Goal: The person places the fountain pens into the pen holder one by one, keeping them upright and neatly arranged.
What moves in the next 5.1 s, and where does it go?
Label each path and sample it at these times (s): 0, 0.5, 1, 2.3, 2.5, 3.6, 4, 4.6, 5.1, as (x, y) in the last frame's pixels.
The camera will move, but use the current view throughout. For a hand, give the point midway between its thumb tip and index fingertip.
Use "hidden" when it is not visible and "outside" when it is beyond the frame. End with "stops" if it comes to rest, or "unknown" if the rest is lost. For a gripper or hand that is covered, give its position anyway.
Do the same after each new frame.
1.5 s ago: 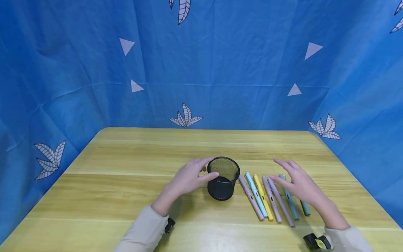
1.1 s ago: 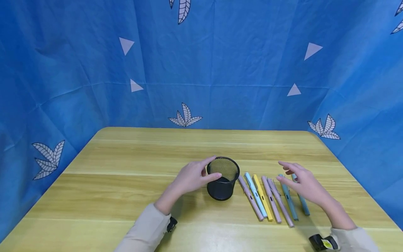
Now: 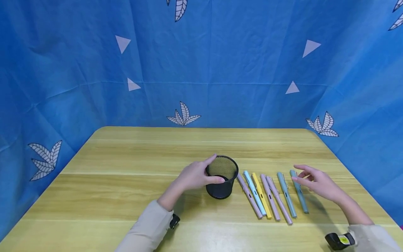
gray-green fountain pen: (300, 193) (300, 193) (300, 193) (299, 192) (299, 192) (292, 178) (285, 173) (273, 169) (262, 164)
right hand: (294, 171) (296, 174) (296, 176) (291, 177) (292, 177) (288, 162) (282, 157) (271, 153) (262, 148)

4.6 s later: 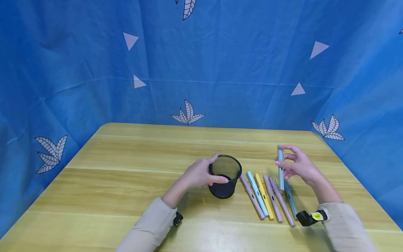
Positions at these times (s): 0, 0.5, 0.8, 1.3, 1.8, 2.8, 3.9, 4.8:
gray-green fountain pen: (281, 169) (270, 163) (264, 159) (252, 154) (237, 153) (228, 158) (222, 172) (222, 172)
right hand: (276, 154) (267, 148) (263, 144) (255, 139) (242, 138) (228, 141) (225, 151) (223, 149)

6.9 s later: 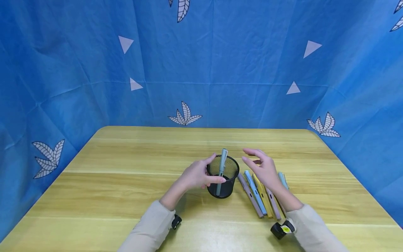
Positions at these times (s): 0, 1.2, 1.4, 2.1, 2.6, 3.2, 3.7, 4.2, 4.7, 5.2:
gray-green fountain pen: (283, 181) (283, 181) (283, 181) (283, 181) (283, 181) (283, 181) (283, 181) (285, 194) (287, 194) (291, 195)
right hand: (244, 154) (263, 159) (265, 161) (277, 166) (282, 170) (285, 174) (284, 177) stops

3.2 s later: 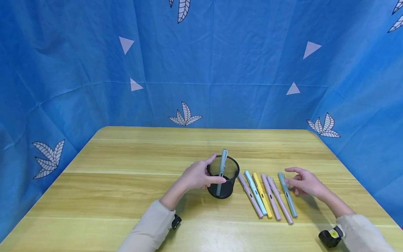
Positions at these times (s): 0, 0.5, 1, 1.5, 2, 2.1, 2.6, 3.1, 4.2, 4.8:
gray-green fountain pen: (288, 195) (288, 195) (286, 193) (288, 193) (292, 193) (292, 192) (292, 188) (287, 180) (278, 176) (268, 177)
right hand: (285, 174) (284, 177) (282, 178) (282, 180) (283, 179) (283, 178) (283, 173) (282, 164) (274, 158) (266, 152)

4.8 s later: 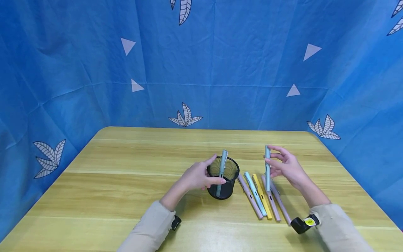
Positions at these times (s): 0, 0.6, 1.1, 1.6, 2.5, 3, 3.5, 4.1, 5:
gray-green fountain pen: (268, 169) (259, 160) (249, 155) (243, 153) (236, 159) (232, 164) (228, 169) (226, 173) (226, 172)
right hand: (266, 153) (262, 145) (257, 138) (252, 138) (242, 143) (238, 146) (234, 150) (231, 151) (237, 152)

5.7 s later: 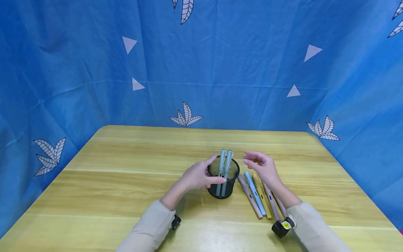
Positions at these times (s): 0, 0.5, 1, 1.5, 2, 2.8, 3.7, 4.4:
right hand: (245, 156) (254, 160) (261, 163) (267, 168) (270, 172) (273, 178) (273, 184) (272, 185)

